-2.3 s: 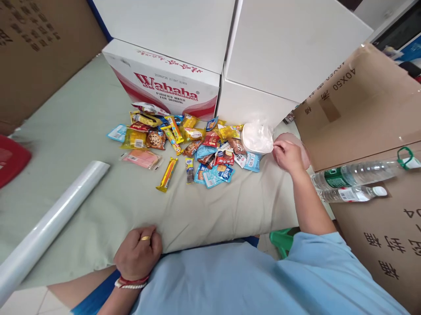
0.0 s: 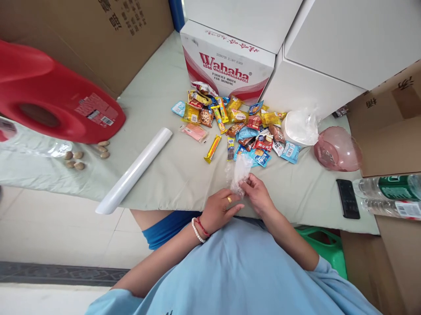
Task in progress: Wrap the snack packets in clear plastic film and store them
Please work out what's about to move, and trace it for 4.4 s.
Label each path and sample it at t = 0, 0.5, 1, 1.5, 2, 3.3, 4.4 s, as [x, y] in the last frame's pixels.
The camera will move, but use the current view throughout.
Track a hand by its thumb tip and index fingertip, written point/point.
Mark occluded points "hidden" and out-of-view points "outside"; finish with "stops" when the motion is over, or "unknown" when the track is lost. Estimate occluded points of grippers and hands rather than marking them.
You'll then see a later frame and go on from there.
clear plastic film sheet: [241, 173] [241, 177] [233, 180] [227, 185] [219, 189] [212, 190] [226, 187]
left hand: [243, 204]/[242, 204] [219, 176]/[218, 182] [223, 187]/[217, 184] [208, 175]/[194, 183] unknown
right hand: [240, 180]/[240, 180] [255, 178]/[255, 181] [234, 173]/[238, 169] [252, 184]/[253, 186] [239, 181]/[241, 177] [216, 186]/[217, 175] [243, 206]/[238, 197]

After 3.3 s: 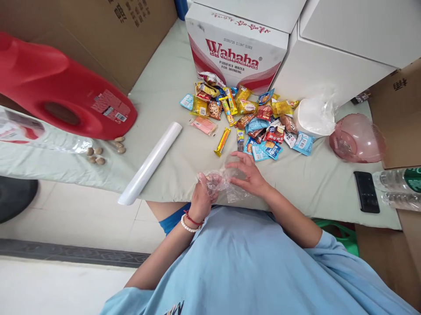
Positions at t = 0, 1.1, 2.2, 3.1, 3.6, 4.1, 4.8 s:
clear plastic film sheet: [224, 183] [237, 181] [245, 184] [241, 188] [239, 187] [240, 187] [238, 180]
long yellow snack bar: [222, 142] [222, 142] [222, 142] [238, 171] [237, 182] stops
small dark and yellow snack bar: [240, 140] [240, 140] [240, 141] [245, 170] [239, 172] stops
long yellow snack bar: [227, 111] [227, 111] [227, 111] [227, 111] [224, 109] [230, 152] [241, 176]
left hand: [200, 172]/[220, 182] [233, 180]/[232, 168] [219, 179]/[221, 164] [218, 177]/[221, 161] [217, 177]/[220, 161] [217, 177]/[220, 162] [202, 204]/[213, 204]
right hand: [227, 179]/[228, 168] [254, 199]/[248, 190] [241, 141]/[247, 141] [244, 176]/[240, 172] [227, 123]/[231, 118] [240, 155]/[237, 149] [268, 213]/[259, 208]

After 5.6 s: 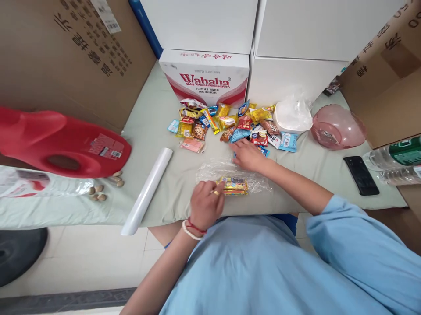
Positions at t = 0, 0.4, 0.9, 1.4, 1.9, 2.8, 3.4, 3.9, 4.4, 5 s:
clear plastic film sheet: [236, 181] [235, 185] [232, 185] [241, 183] [235, 185] [240, 186] [353, 121] [327, 128] [325, 128] [320, 129]
clear plastic film sheet: hidden hidden hidden hidden hidden hidden hidden hidden [302, 115] [276, 157]
long yellow snack bar: [234, 191] [234, 191] [224, 191] hidden hidden hidden hidden hidden hidden hidden
long yellow snack bar: [234, 185] [234, 185] [224, 185] hidden hidden hidden hidden hidden hidden hidden
left hand: [217, 188]/[221, 182] [227, 187]/[229, 182] unknown
right hand: [234, 160]/[231, 148] [230, 174]/[226, 175] [236, 196]/[225, 194] [242, 194]/[232, 197] [253, 184]/[250, 184] [245, 182]/[240, 187] [370, 120]/[366, 115] [339, 112]/[337, 114] [305, 117]/[306, 117] [277, 148]/[281, 152]

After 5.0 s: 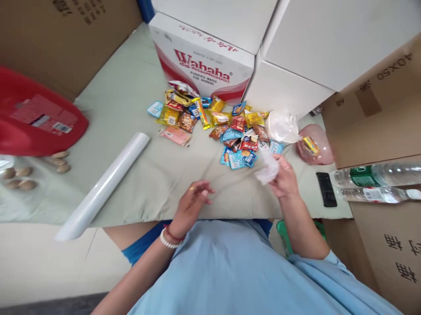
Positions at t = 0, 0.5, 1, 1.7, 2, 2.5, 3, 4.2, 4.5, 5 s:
clear plastic film sheet: [267, 166] [227, 181] [218, 186] [224, 186] [219, 192] [243, 194] [235, 189] [206, 191] [208, 188] [214, 187]
left hand: [207, 190]/[209, 185] [220, 193]/[215, 194] [220, 189]/[212, 186] [209, 189]/[207, 189] [212, 196]/[212, 201] [222, 192]/[218, 190] [211, 185]/[204, 187] [166, 206]/[151, 197] [188, 172]/[179, 164] [175, 168]/[173, 170]
right hand: [271, 158]/[271, 161] [240, 171]/[241, 173] [218, 187]/[221, 189] [239, 179]/[239, 174] [221, 185]/[216, 188] [262, 186]/[261, 186] [268, 167]/[267, 165] [253, 204]/[246, 204] [226, 182]/[229, 174] [247, 179]/[247, 180]

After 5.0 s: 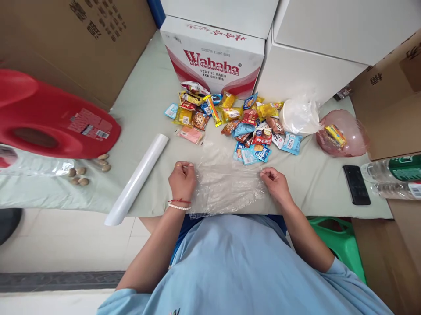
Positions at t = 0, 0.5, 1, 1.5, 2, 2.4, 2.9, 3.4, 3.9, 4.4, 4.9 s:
long yellow snack bar: [213, 110] [213, 110] [213, 110] [209, 106] [223, 179] [227, 185] stops
long yellow snack bar: hidden hidden hidden hidden hidden hidden hidden hidden hidden [273, 83] [220, 178]
left hand: [190, 165]/[190, 167] [213, 171]/[211, 158] [204, 175]/[202, 160] stops
right hand: [260, 173]/[261, 175] [265, 177]/[265, 181] [265, 167]/[264, 169] [208, 113]/[213, 107] [228, 184]/[222, 178] [248, 131]/[245, 133] [254, 147]/[247, 138] [239, 137]/[240, 124] [271, 108]/[269, 105] [278, 92]/[279, 85] [226, 169]/[226, 166]

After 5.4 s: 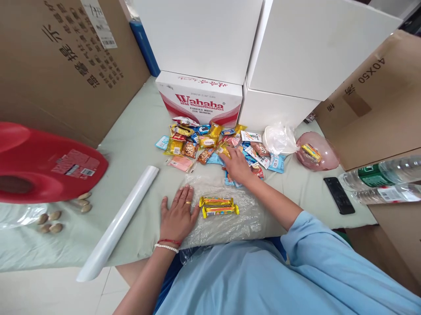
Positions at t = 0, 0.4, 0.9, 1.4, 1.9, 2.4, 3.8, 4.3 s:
clear plastic film sheet: [224, 212] [225, 213] [223, 213] [223, 213] [222, 211] [218, 219] [219, 210] [215, 212]
brown and red snack bar: [227, 163] [227, 163] [227, 163] [227, 163] [227, 163] [227, 163] [224, 193] [217, 207]
left hand: [197, 204]/[194, 187] [197, 204]/[194, 187] [197, 205]/[194, 188] [198, 205]/[193, 189] [197, 205]/[193, 188] [198, 204]/[194, 187] [180, 213]/[179, 197] [169, 262]/[192, 248]
right hand: [227, 163]/[220, 154] [221, 150]/[220, 146] [214, 147]/[216, 144] [195, 151]/[193, 149] [211, 157]/[207, 156] [222, 217]/[215, 204] [235, 190]/[224, 188] [249, 226]/[237, 225]

